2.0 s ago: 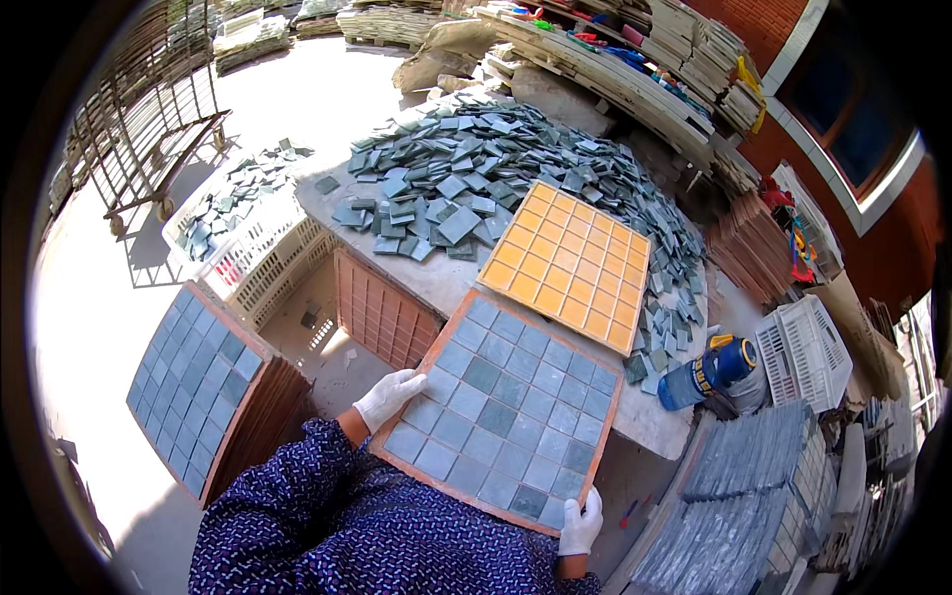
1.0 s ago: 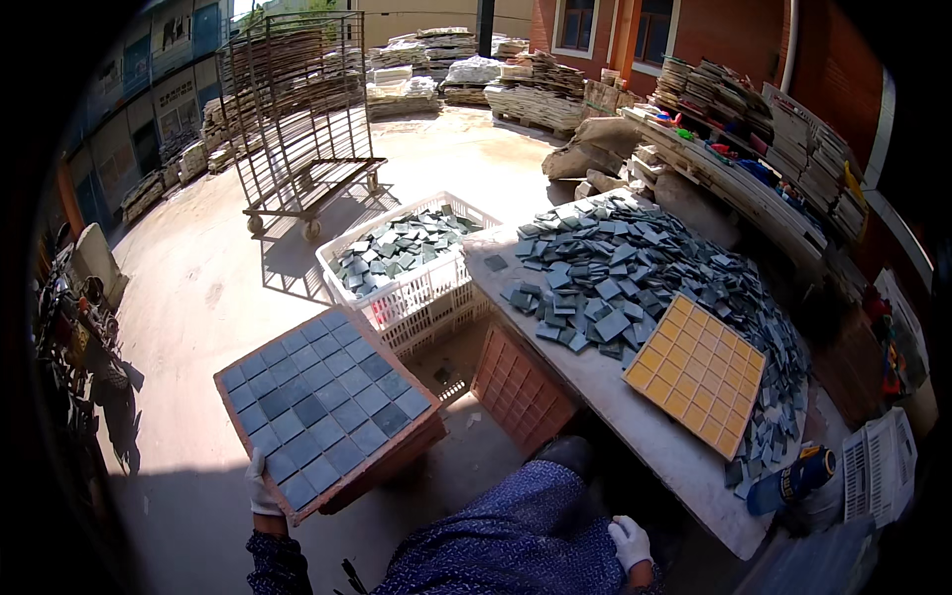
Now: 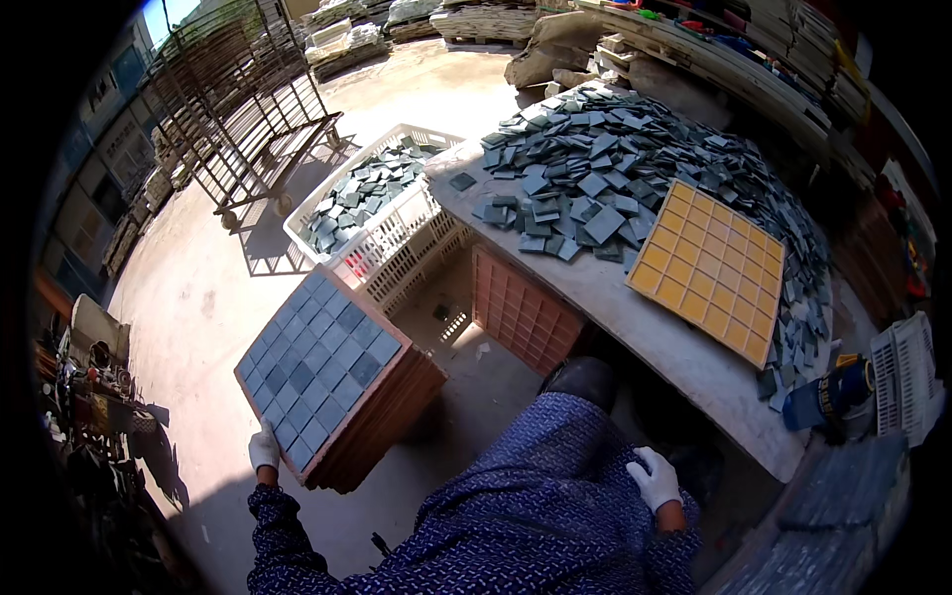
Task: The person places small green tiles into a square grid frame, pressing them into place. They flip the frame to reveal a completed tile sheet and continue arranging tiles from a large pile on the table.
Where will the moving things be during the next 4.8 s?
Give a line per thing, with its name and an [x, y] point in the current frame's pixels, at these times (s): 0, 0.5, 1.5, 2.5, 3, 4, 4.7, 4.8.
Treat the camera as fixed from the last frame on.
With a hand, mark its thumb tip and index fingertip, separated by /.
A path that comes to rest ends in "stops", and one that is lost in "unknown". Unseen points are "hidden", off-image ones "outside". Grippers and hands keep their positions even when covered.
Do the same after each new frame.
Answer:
yellow square grid frame: [708, 271] [708, 271] [723, 280] hidden hidden hidden [642, 424] [642, 424]
left hand: [264, 419]/[271, 442] [408, 347]/[398, 321] [492, 352]/[488, 331] [568, 300]/[559, 273] [580, 185]/[551, 167] [616, 171]/[605, 157] [611, 181]/[594, 163] [609, 180]/[594, 162]
right hand: [627, 466]/[637, 453] [627, 460]/[632, 447] [772, 354]/[754, 344] unknown

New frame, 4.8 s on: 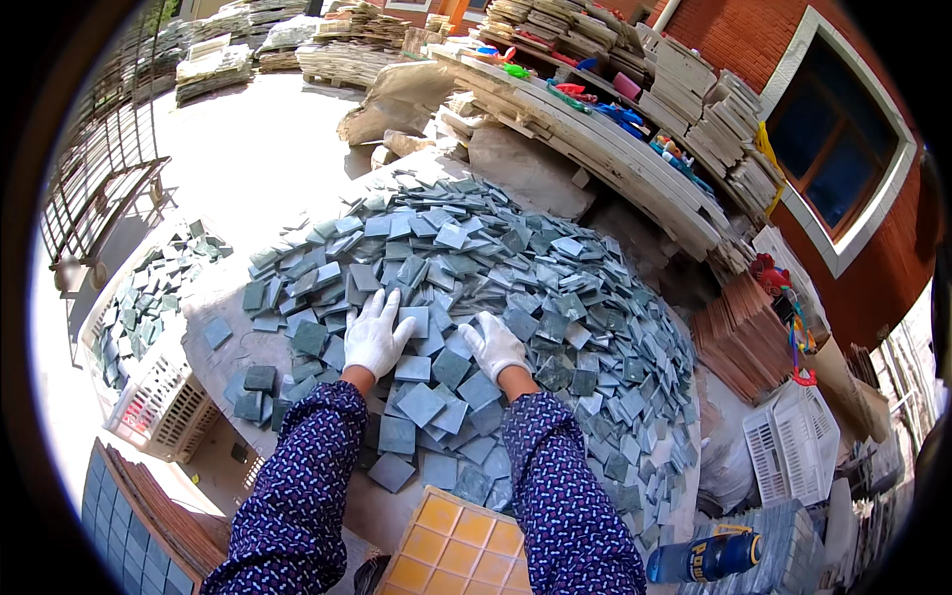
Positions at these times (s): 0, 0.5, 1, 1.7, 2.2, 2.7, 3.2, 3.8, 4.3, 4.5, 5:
yellow square grid frame: [466, 556] [466, 556] [466, 556] [466, 556] [466, 556] [466, 556] [466, 556] outside outside outside outside
left hand: [414, 320]/[396, 290] [424, 337]/[410, 314] [518, 414]/[519, 397] [482, 456]/[460, 418] [526, 565]/[531, 521] outside/[484, 586] [509, 584]/[527, 532] outside/[420, 574] outside/[405, 562] outside/[392, 553] [449, 559]/[434, 522]
right hand: [465, 327]/[489, 316] [453, 336]/[460, 320] [519, 400]/[516, 388] [535, 434]/[551, 404] [528, 561]/[533, 534] [555, 550]/[566, 526] [615, 495]/[589, 481] [532, 583]/[559, 549] outside outside outside/[564, 593]

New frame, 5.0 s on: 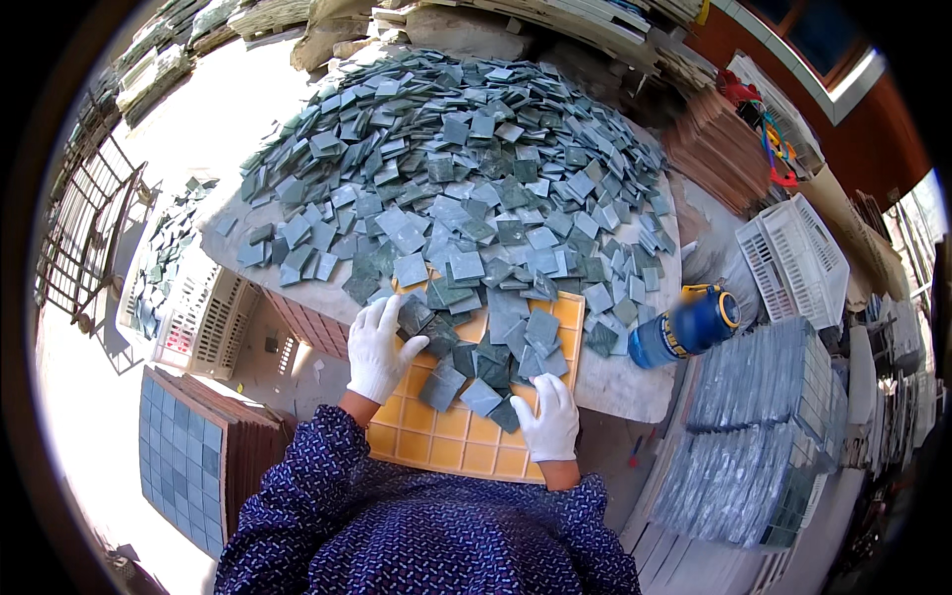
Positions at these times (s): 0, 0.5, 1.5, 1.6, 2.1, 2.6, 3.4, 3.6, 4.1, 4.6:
small green square tile: [507, 415] [534, 424] [539, 465] stops
small green square tile: [414, 315] [401, 322] [387, 434] [386, 438] hidden hidden hidden hidden hidden hidden
small green square tile: [480, 397] [480, 397] [480, 397] [480, 397] [462, 395] [459, 425] [516, 464] [509, 460] [505, 461] [499, 465]
small green square tile: [442, 387] [442, 387] [442, 387] [442, 387] [442, 387] [439, 382] [408, 441] [413, 442] [406, 436] [412, 445]
left hand: [421, 342]/[399, 301] [404, 351]/[380, 303] [382, 452]/[385, 418] [382, 454]/[386, 421] [401, 459]/[405, 422] [428, 421]/[439, 382] [396, 465]/[406, 434] [401, 465]/[409, 435] [398, 440]/[405, 424] [406, 469]/[411, 438]
right hand: [513, 403]/[541, 375] [522, 438]/[546, 409] [542, 482]/[546, 458] [540, 483]/[545, 459] [485, 433]/[499, 395] [474, 456]/[473, 426] [517, 487]/[529, 456] [512, 482]/[523, 455] [508, 476]/[514, 456] [486, 427]/[516, 392]

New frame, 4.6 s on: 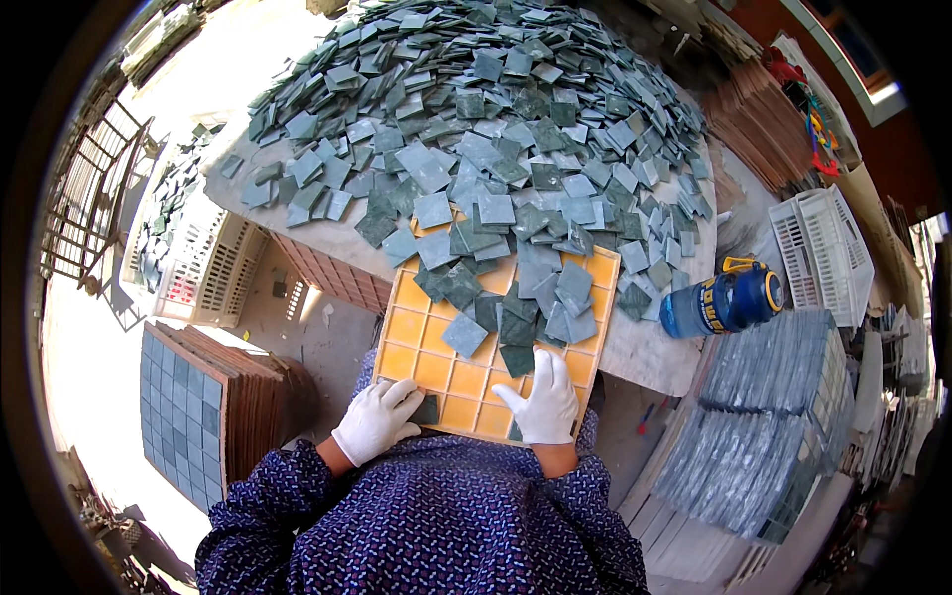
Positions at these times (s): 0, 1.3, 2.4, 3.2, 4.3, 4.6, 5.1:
small green square tile: [425, 409] [430, 407] [162, 231] hidden hidden hidden hidden
small green square tile: [518, 358] [492, 423] stops
small green square tile: [464, 335] [464, 335] [464, 335] [425, 379] [424, 400] stops
small green square tile: [518, 330] [518, 330] [518, 330] [476, 408] [459, 415] stops
small green square tile: hidden hidden [487, 313] [487, 313] [487, 313] [497, 313] [461, 382]
small green square tile: hidden hidden hidden [513, 320] [513, 320] [529, 329] [507, 351]
left hand: [416, 429]/[423, 395] [418, 415]/[424, 391] [170, 239]/[155, 227] [414, 380]/[424, 369] [456, 393]/[463, 352] [483, 333]/[491, 300] [450, 399]/[461, 360]
right hand: [503, 386]/[539, 351] [495, 438]/[500, 407] [536, 413]/[546, 395] [475, 425]/[483, 386] [496, 353]/[527, 324] [540, 345]/[549, 325] [512, 366]/[519, 347]

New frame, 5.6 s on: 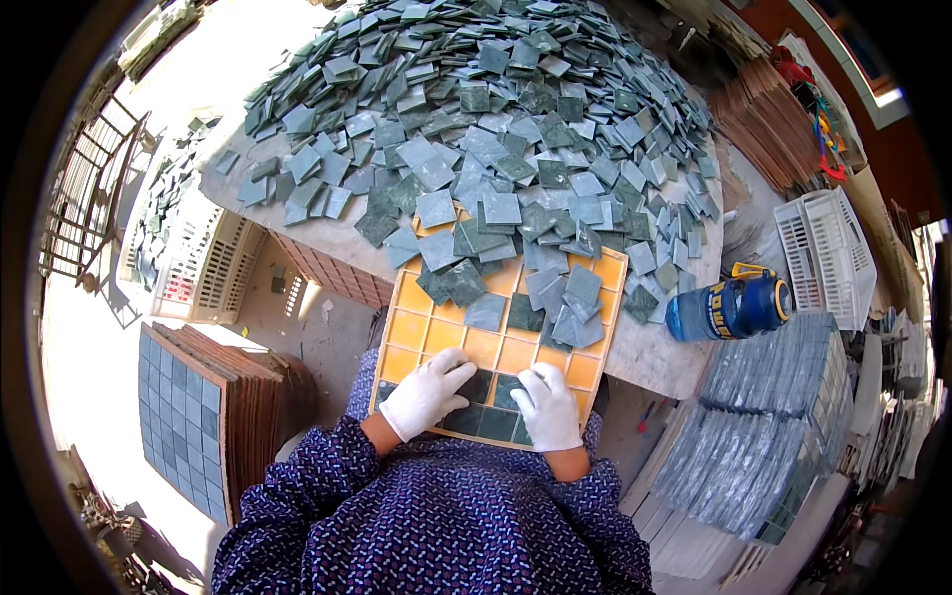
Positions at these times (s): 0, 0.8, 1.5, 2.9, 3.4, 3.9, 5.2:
small green square tile: [476, 385] [454, 381] stops
small green square tile: [509, 393] [488, 388] stops
small green square tile: [485, 311] [490, 311] [431, 371] [446, 376] hidden hidden hidden
small green square tile: [525, 312] [521, 305] [551, 397] hidden [512, 390] stops
small green square tile: hidden hidden [461, 282] [461, 282] [445, 280] [392, 376] [401, 359]
small green square tile: hidden hidden hidden hidden [507, 307] [557, 367] [570, 404]
left hand: [463, 405]/[474, 370] [472, 322]/[489, 295] [422, 360]/[433, 352] [434, 393]/[445, 365] [449, 306]/[433, 255] [394, 393]/[396, 351] [548, 354]/[564, 308]
right hand: [513, 394]/[518, 377] [526, 327]/[533, 295] [555, 395]/[558, 381] [507, 364]/[518, 342] [497, 323]/[521, 287] [549, 388]/[570, 351] [575, 336]/[599, 304]

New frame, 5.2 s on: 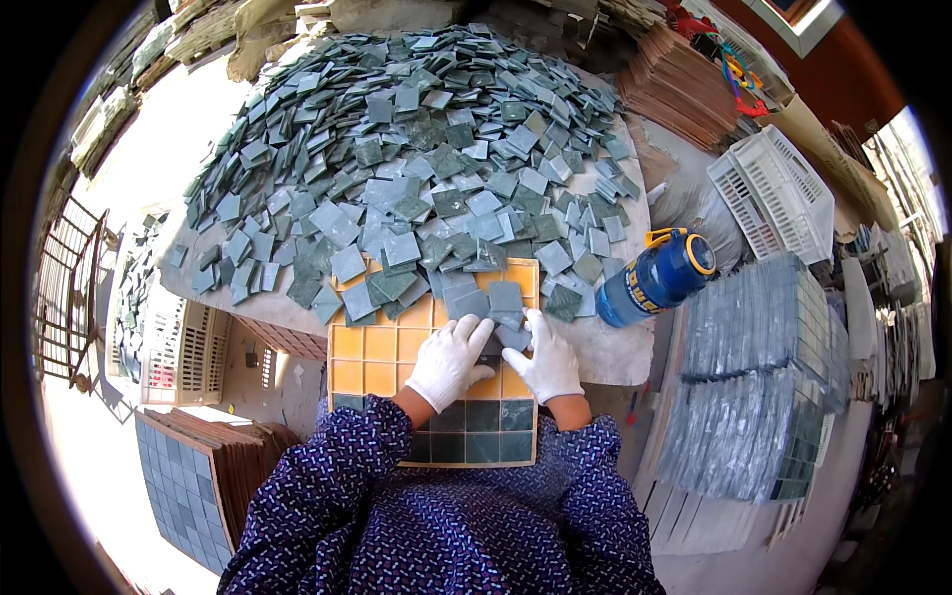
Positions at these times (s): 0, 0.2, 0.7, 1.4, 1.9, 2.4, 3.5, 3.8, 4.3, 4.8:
small green square tile: [513, 338] [533, 340] [516, 378] [518, 380] [518, 383] hidden hidden hidden hidden hidden
small green square tile: [489, 347] [499, 344] [404, 379] [341, 379] [350, 379] hidden hidden hidden [352, 376] [352, 376]
small green square tile: hidden hidden [483, 347] [483, 347] [483, 347] [483, 347] [482, 384] stops
small green square tile: hidden hidden hidden hidden hidden hidden [382, 389] [375, 377] [332, 370] hidden
left hand: [485, 373]/[487, 326] [495, 366]/[495, 323] [414, 397]/[399, 360] [348, 394]/[340, 359] [351, 397]/[353, 362] [384, 376]/[387, 346] [378, 405]/[378, 368] [368, 371]/[374, 360] [310, 353]/[316, 352] [292, 286]/[284, 266]
right hand: [509, 349]/[526, 314] [541, 338]/[543, 319] [521, 376]/[520, 361] [517, 392]/[524, 359] [521, 401]/[517, 374] [491, 365]/[494, 330] [489, 400]/[491, 369] [493, 406]/[499, 381] [508, 408]/[512, 388] [466, 320]/[493, 291]

